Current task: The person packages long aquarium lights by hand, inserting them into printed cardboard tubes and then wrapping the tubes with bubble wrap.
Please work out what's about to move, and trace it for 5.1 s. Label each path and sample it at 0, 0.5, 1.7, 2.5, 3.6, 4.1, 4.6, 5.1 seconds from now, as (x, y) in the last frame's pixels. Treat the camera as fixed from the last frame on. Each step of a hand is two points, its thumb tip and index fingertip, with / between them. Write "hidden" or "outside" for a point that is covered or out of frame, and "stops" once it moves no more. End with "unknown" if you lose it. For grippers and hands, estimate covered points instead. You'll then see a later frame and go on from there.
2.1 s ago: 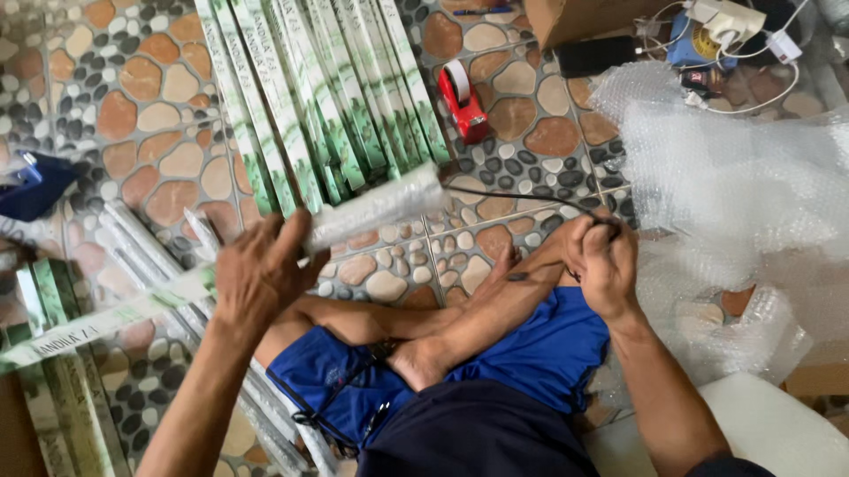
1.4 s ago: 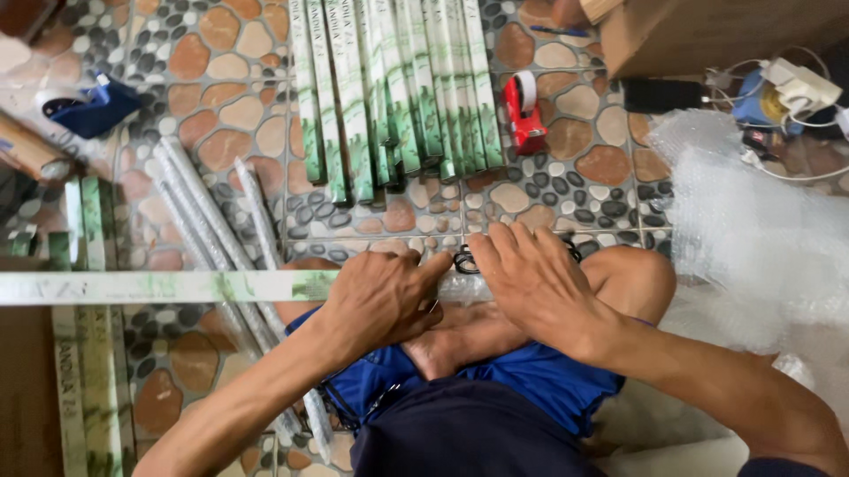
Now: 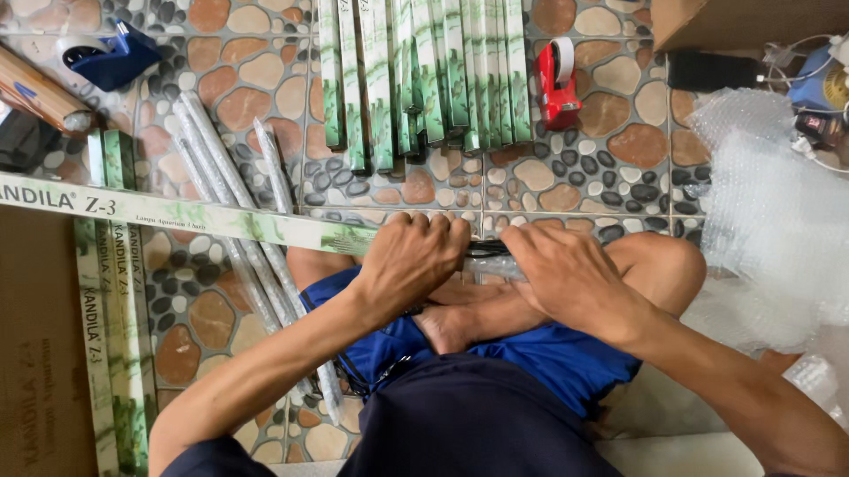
green and white Kandila box: (206, 219) (224, 181) (316, 228) (321, 269) (315, 248) (308, 251) (314, 250) (330, 226)
bubble-wrapped aquarium light with cord: (494, 268) (495, 288) (484, 307) hidden (493, 299) (476, 299) hidden hidden
left hand: (449, 245)/(445, 238) (471, 257)/(463, 253) (463, 280)/(470, 280) (484, 349)/(464, 346) (450, 287)/(458, 269) (506, 326)/(470, 284) (480, 334)/(473, 319) (502, 310)/(504, 252)
right hand: (514, 283)/(510, 241) (489, 312)/(499, 260) (500, 311)/(504, 300) (454, 315)/(449, 311) (519, 316)/(510, 299) (493, 296)/(480, 296) (475, 319)/(474, 323) (488, 282)/(488, 220)

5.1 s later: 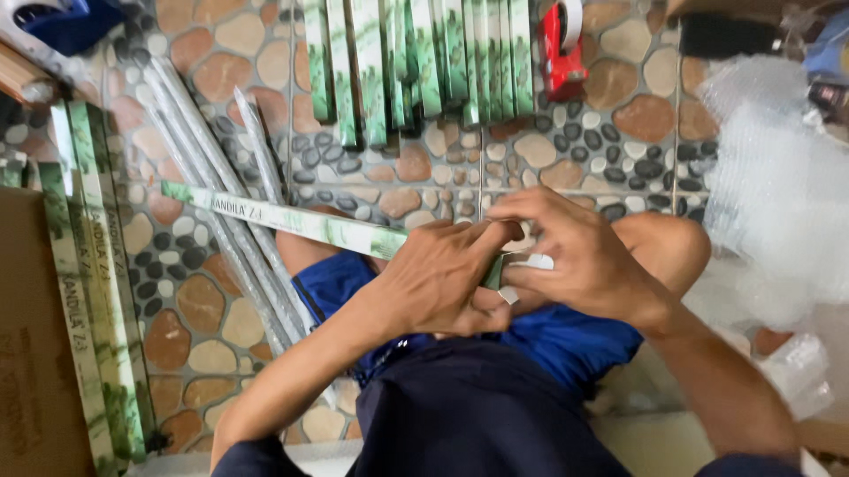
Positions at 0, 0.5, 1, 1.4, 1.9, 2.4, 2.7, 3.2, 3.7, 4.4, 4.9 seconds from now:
green and white Kandila box: (321, 228) (336, 188) (317, 190) (304, 168) outside outside outside (430, 61) stops
green and white Kandila box: (110, 272) (110, 272) (110, 272) (110, 272) (110, 272) (110, 272) (110, 272) (155, 280) (228, 272) (237, 268) (237, 268)
green and white Kandila box: (73, 315) (73, 315) (73, 315) (73, 315) (73, 315) (73, 315) (73, 315) (66, 258) (177, 261) stops
green and white Kandila box: (89, 278) (89, 278) (89, 278) (89, 278) (89, 278) (89, 278) (89, 278) (163, 253) (212, 244) stops
left hand: (507, 301)/(509, 240) (519, 235)/(514, 202) (501, 223)/(520, 188) (426, 228)/(427, 229) (264, 255)/(215, 262) (286, 268)/(249, 277) (122, 315)/(65, 347) (188, 308)/(132, 325) (218, 266)/(205, 262) (397, 411)/(392, 413) (368, 423)/(348, 398)
right hand: (493, 273)/(493, 207) (514, 227)/(519, 214) (503, 222)/(523, 203) (467, 275)/(480, 258) (456, 73)/(484, 28) (466, 101)/(493, 58) (487, 117)/(503, 83) (481, 140)/(481, 123) (450, 174)/(449, 161) (474, 212)/(474, 205) (493, 224)/(492, 217)

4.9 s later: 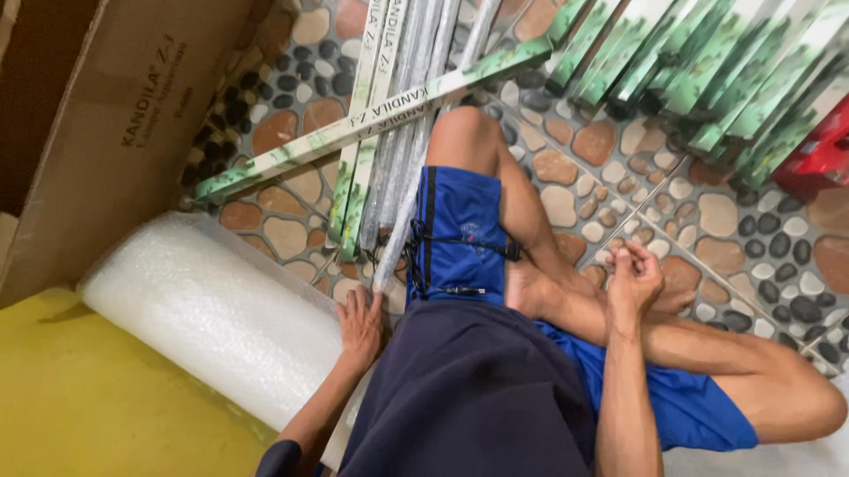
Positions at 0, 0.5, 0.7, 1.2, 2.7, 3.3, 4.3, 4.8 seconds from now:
green and white Kandila box: (374, 121) (374, 121) (374, 121) (386, 101) (522, 104) (584, 100) (541, 88) (528, 103)
small black mounting clip: hidden hidden hidden hidden hidden hidden (340, 242) (345, 208)
left hand: (378, 321)/(376, 291) (315, 246)/(318, 258) (320, 172)/(303, 165) (322, 130)/(318, 122) (495, 45)/(541, 55) (429, 156)/(435, 141) (354, 247)/(326, 238) (339, 196)/(350, 184)
right hand: (620, 248)/(624, 243) (614, 249)/(618, 242) (612, 249)/(615, 241) (606, 251)/(612, 241) (557, 298)/(569, 250) (664, 272)/(682, 230) (605, 266)/(620, 250) (588, 268)/(599, 255)

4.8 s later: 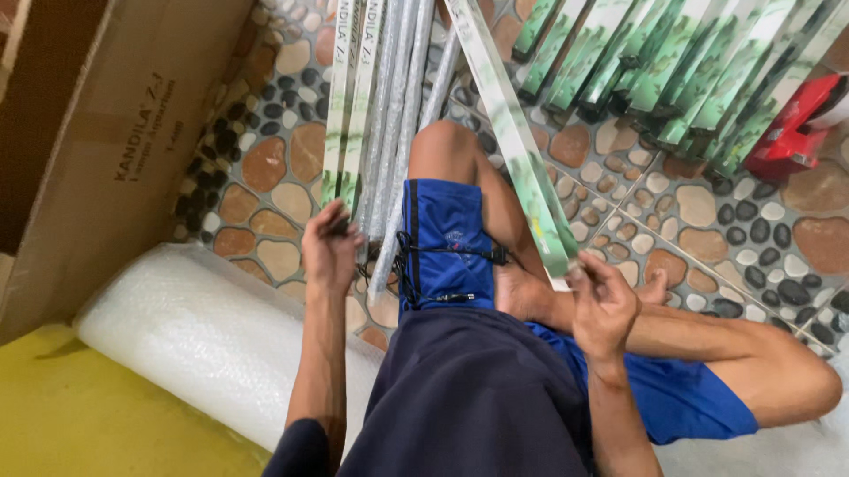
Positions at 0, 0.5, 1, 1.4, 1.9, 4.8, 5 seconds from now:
green and white Kandila box: (504, 113) (497, 59) (524, 45) (572, 30) (600, 30) outside outside
bubble-wrapped aquarium light with cord: (424, 126) (424, 126) (424, 126) (424, 126) (424, 126) (664, 193) (830, 210)
small black mounting clip: (337, 225) (410, 226) (512, 227) (628, 228) (620, 230) hidden hidden
left hand: (330, 214)/(341, 202) (537, 241)/(524, 168) (577, 227)/(555, 164) (573, 165)/(566, 95) (602, 160)/(580, 93) outside (709, 69)/(750, 5)
right hand: (575, 266)/(585, 252) (538, 238)/(562, 217) (558, 232)/(560, 236) (608, 234)/(618, 225) (612, 239)/(602, 227) (649, 303)/(676, 257) (759, 411)/(801, 385)

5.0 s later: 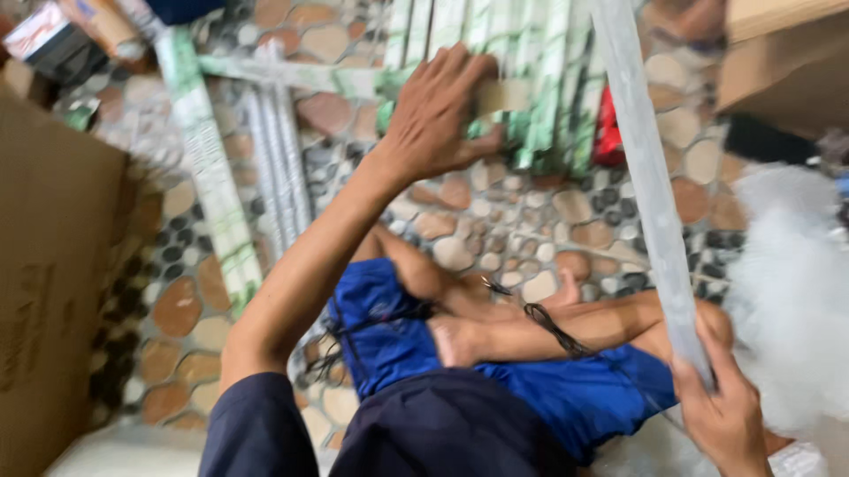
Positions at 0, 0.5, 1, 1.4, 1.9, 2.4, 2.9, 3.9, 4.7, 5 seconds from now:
green and white Kandila box: (352, 82) (327, 36) (303, 83) (361, 121) (377, 155) (306, 98) (334, 166) (289, 226) (341, 159) (373, 194)
bubble-wrapped aquarium light with cord: (650, 179) (543, 217) (597, 301) (586, 300) (571, 262) (529, 126) (556, 276) (555, 313) (542, 307) (569, 323)
left hand: (490, 123)/(489, 77) (470, 59)/(454, 8) (430, 140)/(437, 143) (526, 256)/(550, 253) (514, 241)/(527, 223) (460, 139)/(473, 112) (471, 250)/(492, 241) (475, 293)/(482, 281) (518, 271)/(517, 272) (511, 282)/(510, 281)
right hand: (677, 362)/(697, 325) (631, 410)/(639, 376) (746, 440)/(731, 396) (588, 339)/(582, 269) (560, 302)/(577, 270) (588, 319)/(589, 310) (641, 269)/(633, 250) (531, 303)/(531, 299) (530, 326)/(546, 302) (551, 341)/(553, 303)

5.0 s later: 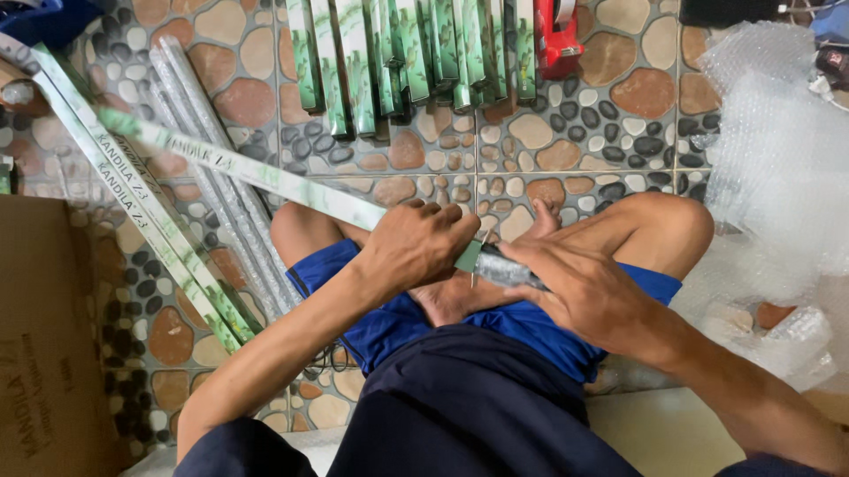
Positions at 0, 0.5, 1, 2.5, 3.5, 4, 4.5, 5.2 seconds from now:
green and white Kandila box: (285, 184) (291, 180) (308, 186) (311, 196) (315, 210) (306, 209) (295, 205) (293, 200)
bubble-wrapped aquarium light with cord: (507, 272) (499, 293) (492, 274) (497, 274) (494, 281) hidden hidden hidden
left hand: (459, 235)/(458, 235) (468, 253)/(470, 253) (456, 263)/(467, 249) (458, 272)/(468, 240) (470, 285)/(479, 257) (459, 291)/(454, 282) (450, 287)/(450, 283) (462, 285)/(459, 260)
right hand: (505, 288)/(498, 249) (508, 296)/(493, 273) (485, 264)/(488, 246) (512, 285)/(521, 289) (496, 295)/(514, 275) (468, 272)/(476, 279) (454, 262)/(465, 270) (471, 287)/(465, 272)

